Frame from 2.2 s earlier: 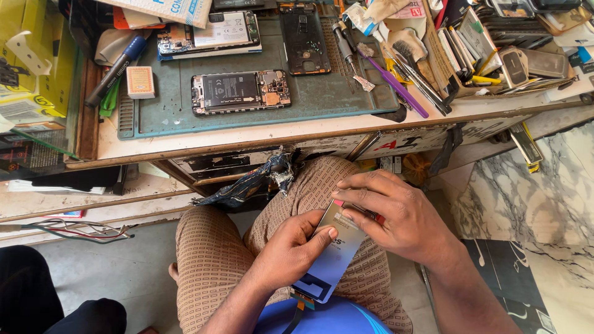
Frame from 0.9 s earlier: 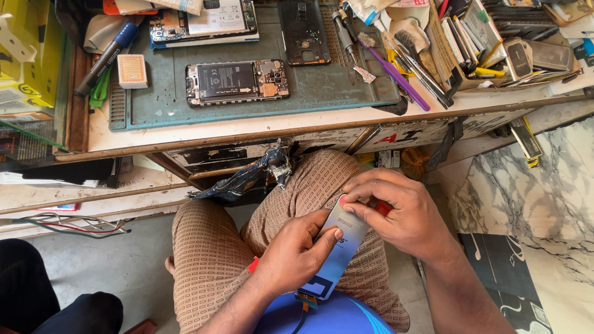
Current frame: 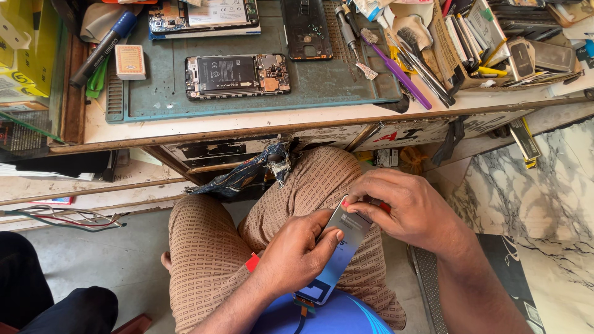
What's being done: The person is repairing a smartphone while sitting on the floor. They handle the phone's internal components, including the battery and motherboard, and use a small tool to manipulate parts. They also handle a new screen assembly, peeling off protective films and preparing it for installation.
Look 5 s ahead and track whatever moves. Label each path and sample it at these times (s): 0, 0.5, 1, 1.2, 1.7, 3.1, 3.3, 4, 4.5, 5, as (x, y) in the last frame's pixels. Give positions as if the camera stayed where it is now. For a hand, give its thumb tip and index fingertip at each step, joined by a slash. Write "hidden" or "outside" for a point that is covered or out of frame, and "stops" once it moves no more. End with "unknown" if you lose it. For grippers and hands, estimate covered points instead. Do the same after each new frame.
replacement phone screen with flex cable: (334, 253) (332, 244) (327, 236) (324, 234) (308, 230) (278, 179) (275, 179) (260, 189) (252, 196) (252, 198)
small clear film with pink pull tab: (345, 203) (351, 198) (356, 189) (363, 188) (359, 185) hidden hidden hidden hidden hidden
blue adhesive backing strip: hidden hidden hidden hidden hidden hidden hidden (299, 249) (306, 236) (309, 236)
left hand: (340, 234)/(334, 235) (336, 226)/(332, 229) (327, 219)/(325, 221) (324, 216)/(326, 218) (304, 212)/(310, 215) (266, 167)/(276, 153) (263, 167)/(271, 153) (267, 189)/(279, 172) (276, 201)/(302, 193) (279, 205)/(298, 193)
right hand: (349, 213)/(353, 200) (350, 205)/(356, 191) (364, 195)/(368, 191) (371, 192)/(374, 192) (370, 189)/(372, 190) (376, 198)/(371, 189) (328, 221)/(315, 207) (316, 229)/(304, 211) (322, 228)/(321, 213) (323, 230)/(323, 219)

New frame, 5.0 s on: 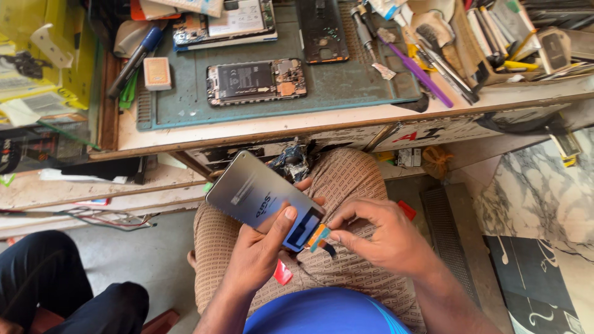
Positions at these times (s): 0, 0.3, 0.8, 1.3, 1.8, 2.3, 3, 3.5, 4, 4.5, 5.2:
replacement phone screen with flex cable: (265, 201) (270, 203) (275, 205) (281, 207) (299, 214) (299, 213) (296, 212) (293, 212) (285, 208) stops
small metal razor blade: hidden hidden hidden hidden hidden hidden hidden hidden (429, 43) (365, 200) (349, 224)
blue adhesive backing strip: (321, 238) (320, 237) (322, 239) (326, 245) (339, 255) (337, 257) (337, 256) (335, 254) (330, 249) (327, 245) (328, 245)
metal tweezers: (445, 71) (445, 71) (445, 71) (445, 71) (445, 71) (445, 71) (425, 58) (428, 63) (431, 70) (434, 78) (434, 78)
left hand: (291, 208)/(310, 195) (295, 208)/(306, 186) (297, 211)/(311, 193) (303, 212)/(321, 203) (319, 219)/(335, 205) (317, 219)/(332, 206) (318, 218)/(332, 205) (314, 219)/(329, 204) (308, 215)/(324, 201) (305, 212)/(326, 211) (309, 212)/(324, 202)
right hand: (336, 232)/(336, 222) (390, 118)/(393, 111) (378, 77)/(383, 69) (403, 70)/(407, 65) (425, 60)/(427, 55) (433, 52)/(428, 44) (422, 64)/(421, 56) (416, 62)/(417, 49) (427, 55)/(428, 40) (373, 204)/(364, 194) (356, 228)/(350, 219)

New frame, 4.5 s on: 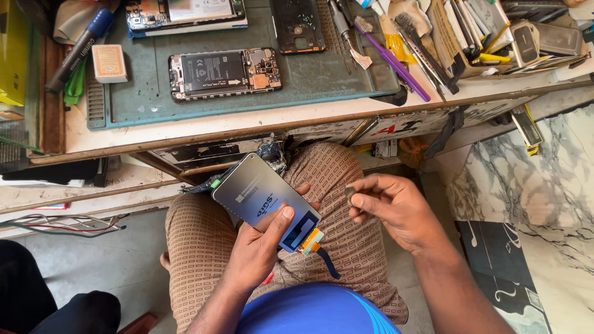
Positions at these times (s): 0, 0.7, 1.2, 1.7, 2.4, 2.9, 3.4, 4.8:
small metal razor blade: (351, 194) (334, 219) (327, 228) (326, 228) (326, 230) (327, 231) (328, 233) (330, 236)
left hand: (290, 209)/(311, 207) (294, 208)/(310, 197) (296, 209)/(310, 195) (294, 209)/(311, 199) (296, 210)/(309, 193) (298, 210)/(310, 193) (300, 212)/(311, 195) (290, 207)/(306, 191)
right hand: (359, 199)/(350, 188) (341, 223)/(336, 213) (333, 230)/(329, 224) (332, 230)/(328, 224) (333, 231)/(328, 225) (332, 233)/(328, 227) (334, 234)/(329, 228) (333, 248)/(338, 242)

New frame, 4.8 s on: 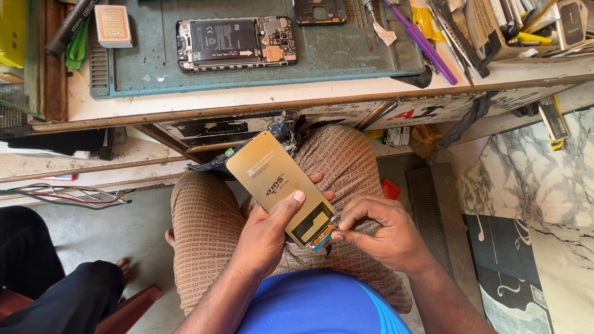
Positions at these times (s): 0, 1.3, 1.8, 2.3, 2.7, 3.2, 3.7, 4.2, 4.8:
blue adhesive backing strip: (323, 241) (325, 239) (326, 239) (326, 239) (326, 239) (327, 240) (329, 240) (332, 231) (331, 233)
right hand: (340, 236)/(345, 231) (341, 235)/(345, 224) (345, 233)/(348, 222) (344, 234)/(347, 223) (344, 235)/(347, 221) (345, 234)/(348, 222) (350, 227)/(348, 219) (352, 227)/(344, 213) (352, 225)/(345, 215)

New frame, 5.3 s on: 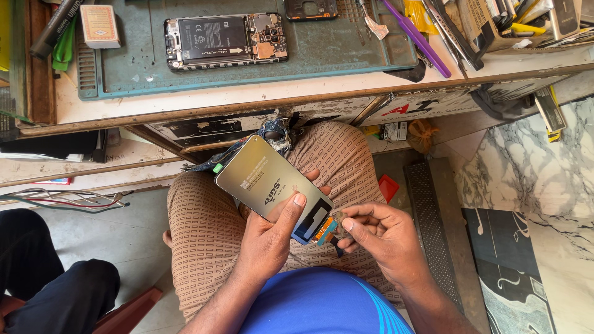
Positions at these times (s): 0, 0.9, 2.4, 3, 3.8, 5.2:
replacement phone screen with flex cable: (274, 189) (276, 191) (275, 188) (269, 187) (289, 155) (299, 166)
small metal razor blade: (341, 222) (340, 224) (336, 256) (454, 125) hidden hidden
blue adhesive backing strip: (328, 232) (327, 234) (331, 249) hidden hidden hidden
left hand: (300, 197)/(314, 179) (302, 198)/(316, 179) (301, 196)/(317, 184) (294, 193)/(309, 179) (314, 171)/(337, 152) (317, 174)/(341, 160)
right hand: (350, 222)/(343, 212) (341, 230)/(340, 224) (330, 263)/(339, 253) (459, 131)/(457, 116) (366, 200)/(361, 194) (332, 219)/(325, 221)

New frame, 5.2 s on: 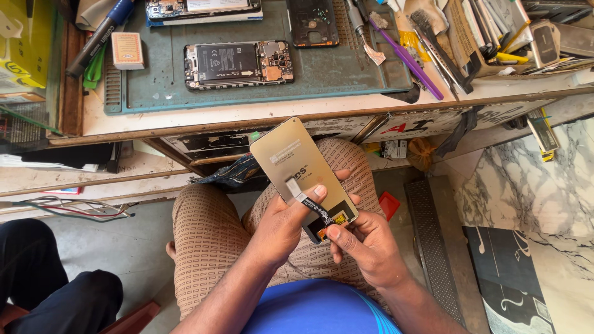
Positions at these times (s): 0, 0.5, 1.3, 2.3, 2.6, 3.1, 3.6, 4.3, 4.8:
replacement phone screen with flex cable: (303, 179) (305, 181) (305, 183) (302, 188) (303, 189) (302, 183) (301, 185) (323, 184) (394, 166)
left hand: (320, 186)/(343, 174) (320, 188)/(343, 179) (303, 191)/(341, 177) (319, 198)/(334, 181) (319, 197)/(335, 182) (324, 200)/(337, 180) (324, 200)/(338, 180) (333, 206)/(344, 167) (173, 3)/outside
right hand: (334, 230)/(328, 232) (336, 231)/(329, 234) (337, 230)/(330, 232) (354, 215)/(329, 232) (341, 223)/(326, 236) (324, 235)/(321, 230) (330, 230)/(325, 234) (353, 225)/(348, 233) (410, 207)/(401, 211)

